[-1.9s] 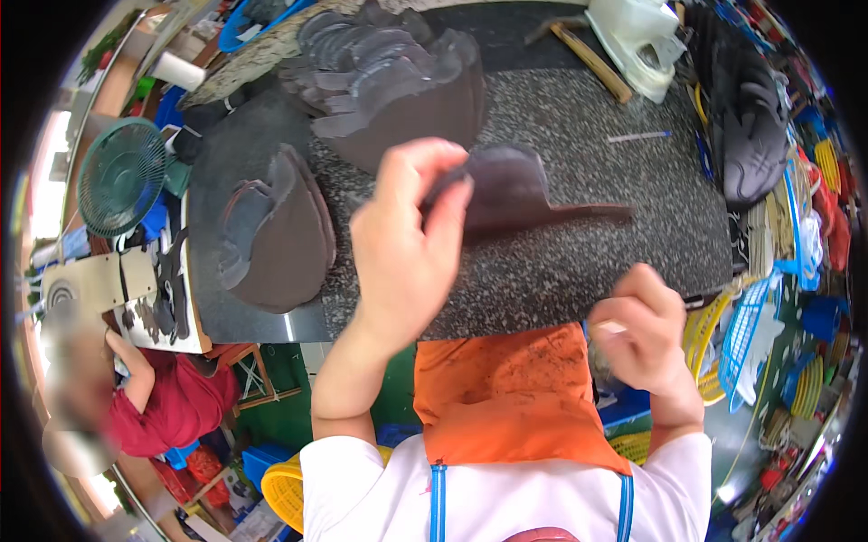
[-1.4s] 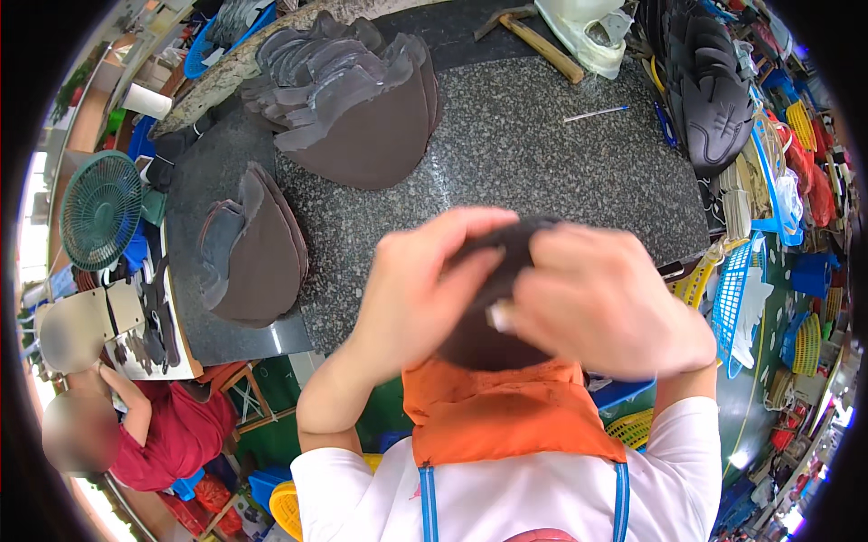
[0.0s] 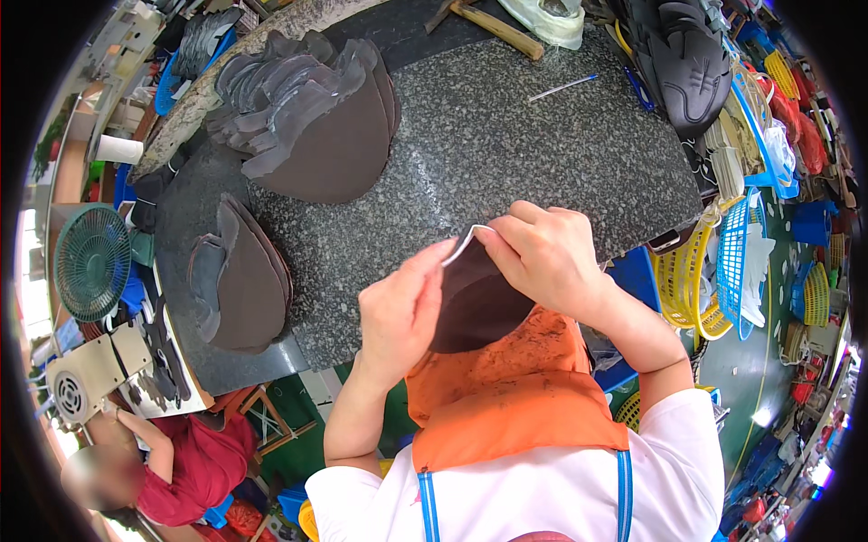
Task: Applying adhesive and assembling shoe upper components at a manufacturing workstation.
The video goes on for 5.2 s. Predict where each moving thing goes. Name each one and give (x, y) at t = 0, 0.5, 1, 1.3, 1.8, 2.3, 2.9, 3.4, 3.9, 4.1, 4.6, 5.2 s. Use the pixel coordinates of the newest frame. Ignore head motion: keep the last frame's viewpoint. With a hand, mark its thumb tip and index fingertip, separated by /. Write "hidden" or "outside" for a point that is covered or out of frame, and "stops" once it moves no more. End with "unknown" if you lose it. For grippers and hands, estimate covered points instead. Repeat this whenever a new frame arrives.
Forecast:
white adhesive tape strip with tan backing: (469, 237) (461, 167) (467, 138) (488, 224) (589, 187) (812, 256) (480, 222) (525, 225) (497, 244) (560, 230) (517, 268) (470, 191)
brown shoe upper piece: (477, 298) (506, 274) (519, 252) (507, 267) (462, 183) stops
brown shoe upper piece: (325, 146) (325, 146) (325, 146) (325, 146) (325, 146) (317, 155) (500, 288) (483, 272) (471, 264) (471, 258) (490, 254) (488, 262)
left hand: (434, 271)/(444, 242) (470, 272)/(486, 250) (484, 248)/(499, 223) (471, 252)/(477, 230) (335, 144)/(305, 125) (265, 150)/(238, 134) (470, 226)/(479, 189) (426, 231)/(429, 197) (408, 213)/(407, 183) (407, 207)/(408, 179) (431, 214)/(433, 182) (423, 230)/(423, 197)
right hand: (479, 236)/(508, 244) (467, 204)/(461, 184) (472, 162)/(471, 150) (500, 221)/(496, 209) (563, 200)/(555, 187) (825, 247)/(826, 234) (495, 235)/(507, 226) (572, 226)/(586, 221) (551, 284)/(557, 265) (679, 258)/(675, 231) (552, 287)/(570, 273) (484, 195)/(522, 204)

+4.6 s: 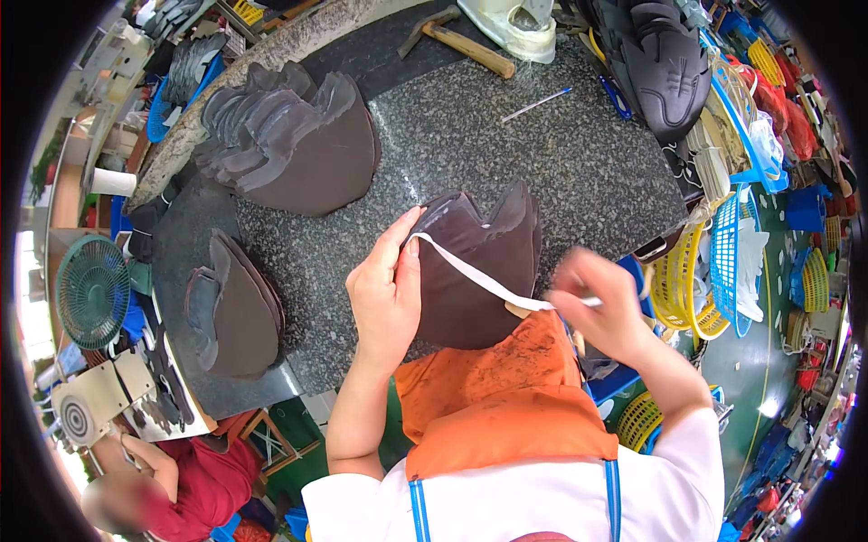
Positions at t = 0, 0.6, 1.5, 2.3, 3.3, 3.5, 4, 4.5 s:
white adhesive tape strip with tan backing: (502, 290) (452, 216) (489, 204) (466, 261) (634, 214) (620, 220) (591, 232) (476, 268)
brown shoe upper piece: (475, 278) (473, 285) (488, 280) (494, 306) (454, 222) stops
brown shoe upper piece: (315, 160) (315, 160) (315, 160) (315, 160) (346, 176) (351, 191) (353, 183) (483, 322)
left hand: (415, 241)/(416, 208) (406, 256)/(406, 224) (449, 292)/(463, 263) (481, 285)/(488, 254) (299, 145)/(272, 127) (311, 160)/(284, 142) (301, 176)/(291, 174) (463, 261)/(469, 222)
right hand: (539, 307)/(556, 292) (465, 220)/(505, 226) (479, 204)/(512, 213) (484, 252)/(474, 236) (608, 219)/(597, 209) (595, 223)/(587, 219) (576, 236)/(569, 239) (493, 280)/(507, 274)

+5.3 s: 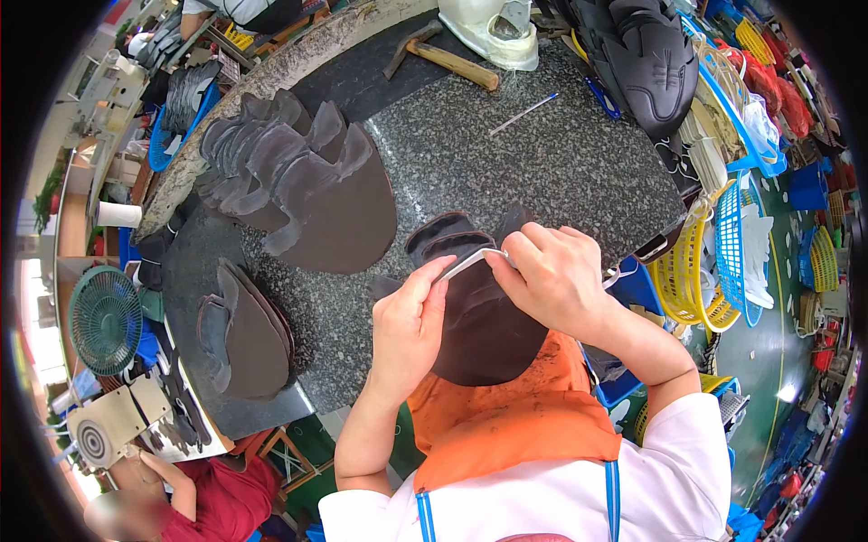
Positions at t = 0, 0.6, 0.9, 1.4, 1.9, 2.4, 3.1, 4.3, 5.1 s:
white adhesive tape strip with tan backing: (477, 256) (473, 254) (457, 232) (553, 239) (615, 219) (471, 291) (517, 305) (457, 233) (588, 194)
brown shoe upper piece: (486, 325) (503, 325) (503, 327) (482, 346) (452, 249) stops
brown shoe upper piece: (339, 217) (339, 217) (339, 217) (339, 217) (349, 223) (474, 343) (472, 322) (495, 335) (447, 260)
left hand: (442, 282)/(448, 257) (464, 308)/(479, 288) (478, 305)/(486, 273) (466, 303)/(443, 268) (295, 201)/(274, 195) (457, 292)/(464, 260) (435, 283)/(429, 243) (482, 308)/(488, 281) (266, 157)/(240, 148)
right hand: (491, 257)/(520, 263) (472, 282)/(471, 259) (465, 248)/(464, 235) (471, 303)/(466, 283) (615, 196)/(605, 157) (487, 304)/(441, 240) (702, 312)/(676, 297) (469, 254)/(467, 234) (589, 175)/(571, 153)

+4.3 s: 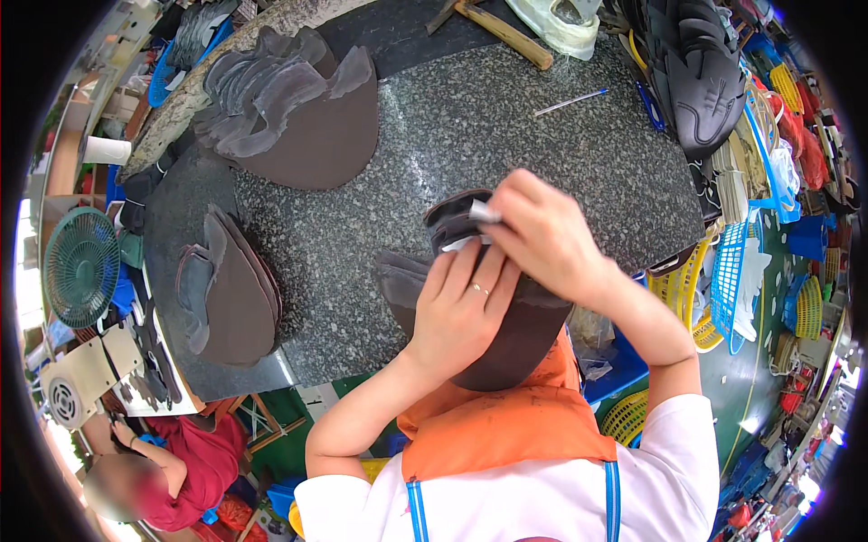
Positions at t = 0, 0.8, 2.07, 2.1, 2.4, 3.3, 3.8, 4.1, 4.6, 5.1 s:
white adhesive tape strip with tan backing: (484, 213) (627, 201) (507, 258) (508, 255) (524, 251) (503, 322) (587, 279) (622, 252) (603, 232) (601, 229)
brown shoe upper piece: (452, 202) (452, 202) (452, 202) (452, 202) (452, 202) (452, 202) (452, 202) (469, 223) hidden hidden
brown shoe upper piece: (484, 231) (484, 231) (484, 231) (484, 231) (484, 231) (484, 231) (484, 231) (476, 248) hidden hidden
brown shoe upper piece: (518, 332) (485, 245) (485, 245) (485, 245) (485, 245) (485, 245) (485, 245) (477, 260) hidden hidden
brown shoe upper piece: (316, 135) (312, 129) (503, 332) (503, 331) (520, 337) (512, 358) (496, 333) (482, 339) (228, 290) (228, 290)
brown shoe upper piece: hidden hidden (293, 114) (293, 114) (293, 114) (293, 114) (293, 114) (293, 114) (293, 114) (388, 142)
left hand: (495, 295)/(507, 268) (276, 98)/(248, 84) (462, 280)/(473, 251) (463, 283)/(473, 252) (473, 323)/(497, 299) (487, 329)/(491, 303) (452, 325)/(437, 261) (451, 290)/(438, 229) (207, 250)/(166, 211) (352, 118)/(315, 95)
right hand: (494, 237)/(496, 216) (633, 182)/(618, 155) (517, 265)/(535, 260) (515, 263)/(538, 263) (526, 256)/(533, 249) (509, 315)/(510, 299) (563, 270)/(557, 264) (656, 209)/(635, 212) (625, 199)/(578, 192) (593, 243)/(584, 207)

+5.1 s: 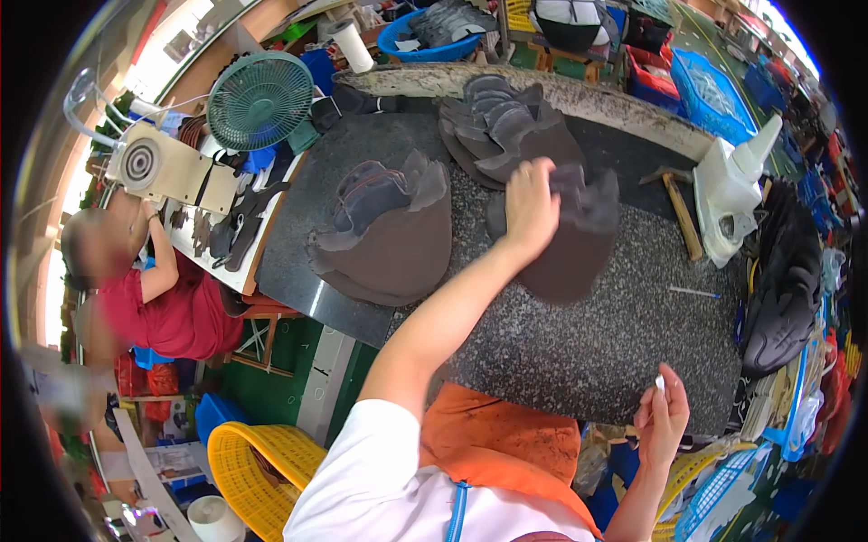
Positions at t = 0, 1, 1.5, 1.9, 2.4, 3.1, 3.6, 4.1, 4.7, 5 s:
white adhesive tape strip with tan backing: (660, 385) (571, 353) (609, 388) (576, 353) (599, 336) (636, 391) (611, 373) (582, 384) (596, 377) (599, 368)
brown shoe upper piece: (570, 237) (555, 408) (562, 390) (566, 397) (585, 412) (551, 413) (548, 402) stops
brown shoe upper piece: hidden (605, 297) (605, 297) (605, 297) (605, 297) (605, 297) (579, 283) (548, 402) (557, 408) (557, 408)
left hand: (551, 200)/(543, 166) (552, 369)/(575, 347) (540, 339)/(559, 317) (541, 347)/(558, 327) (551, 390)/(580, 384) (546, 385)/(559, 368) (538, 260)/(537, 241) (568, 366)/(590, 349) (563, 360)/(587, 341) (570, 373)/(588, 360)
right hand: (651, 391)/(658, 364) (572, 364)/(573, 323) (667, 419)/(681, 403) (586, 366)/(598, 375) (593, 357)/(596, 357) (565, 390)/(569, 375) (600, 386)/(600, 375) (586, 393)/(598, 392) (602, 388)/(615, 386) (605, 373)/(619, 392)

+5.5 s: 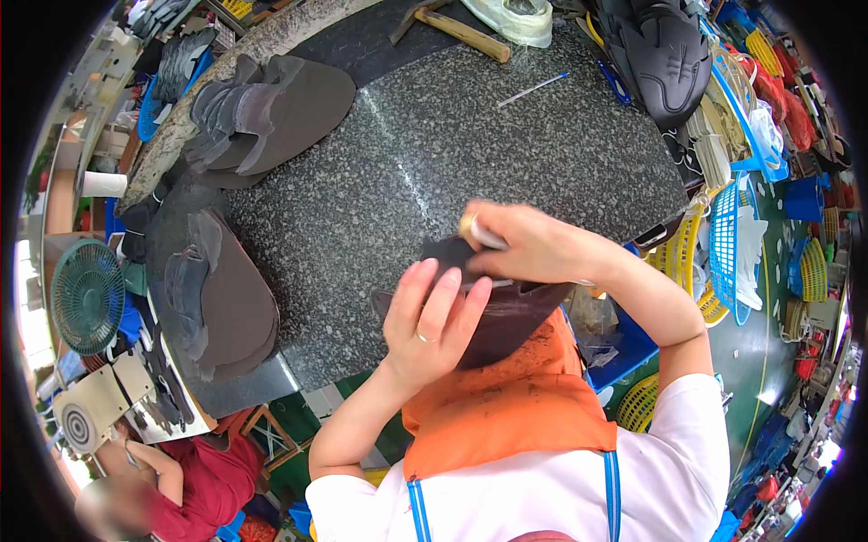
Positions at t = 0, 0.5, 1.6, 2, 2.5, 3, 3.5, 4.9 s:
white adhesive tape strip with tan backing: (477, 233) (583, 271) (553, 291) (430, 298) (423, 284) (537, 233) (574, 215) (485, 273)
brown shoe upper piece: (462, 321) (462, 321) (441, 319) (435, 318) (456, 328) (456, 333) (438, 310) (438, 310)
brown shoe upper piece: (502, 318) (489, 346) (445, 304) (209, 306) stops
brown shoe upper piece: (298, 111) (298, 111) (298, 111) (298, 111) (298, 111) (298, 111) (313, 104) (451, 309)
left hand: (467, 304)/(484, 284) (470, 307)/(461, 288) (367, 273)/(363, 264) (348, 317)/(343, 311) (432, 309)/(430, 276) (427, 308)/(409, 269) (259, 124)/(235, 126) (392, 275)/(393, 240)
right hand: (471, 262)/(476, 239) (479, 307)/(473, 286) (507, 276)/(511, 273) (443, 288)/(437, 269) (436, 280)/(423, 259) (441, 291)/(434, 267) (572, 208)/(552, 212) (533, 290)/(548, 246)

